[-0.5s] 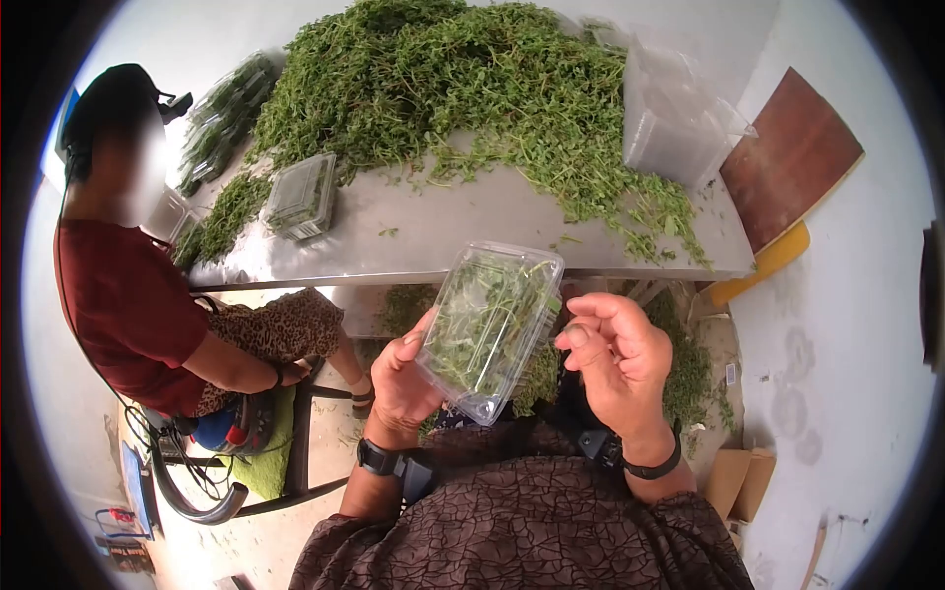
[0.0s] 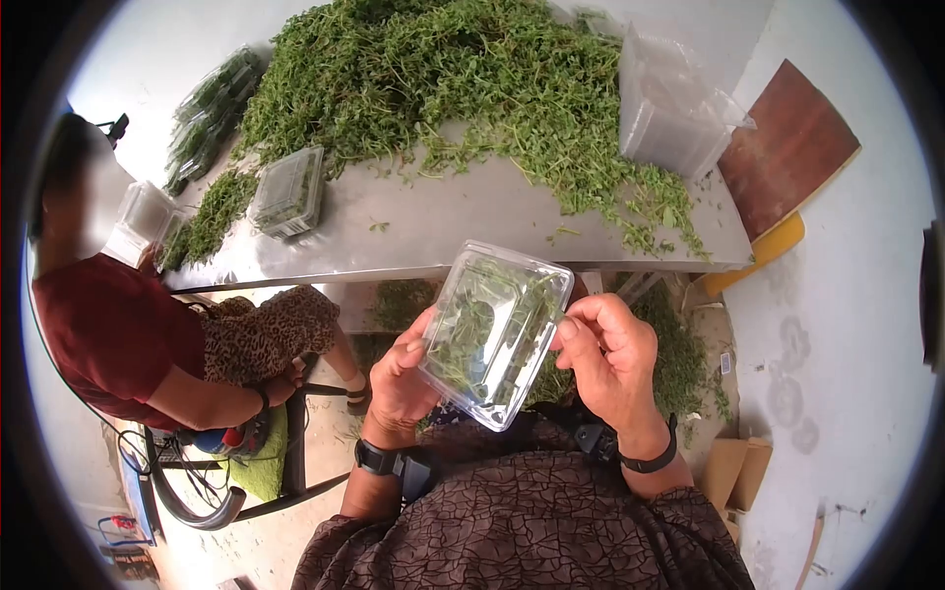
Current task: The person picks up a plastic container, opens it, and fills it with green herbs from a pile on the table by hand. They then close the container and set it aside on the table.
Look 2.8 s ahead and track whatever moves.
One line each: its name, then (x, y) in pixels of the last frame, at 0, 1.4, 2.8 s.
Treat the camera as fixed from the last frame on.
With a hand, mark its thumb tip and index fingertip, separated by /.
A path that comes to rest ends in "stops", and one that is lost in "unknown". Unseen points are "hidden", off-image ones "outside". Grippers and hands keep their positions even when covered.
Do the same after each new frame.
clear plastic clamshell container of green herbs: (495, 333) (519, 351) (582, 322)
left hand: (415, 349)/(455, 298) (468, 380)/(470, 305) (544, 345)/(543, 281)
right hand: (558, 324)/(567, 322) (588, 359)/(589, 374) (642, 345)/(647, 353)

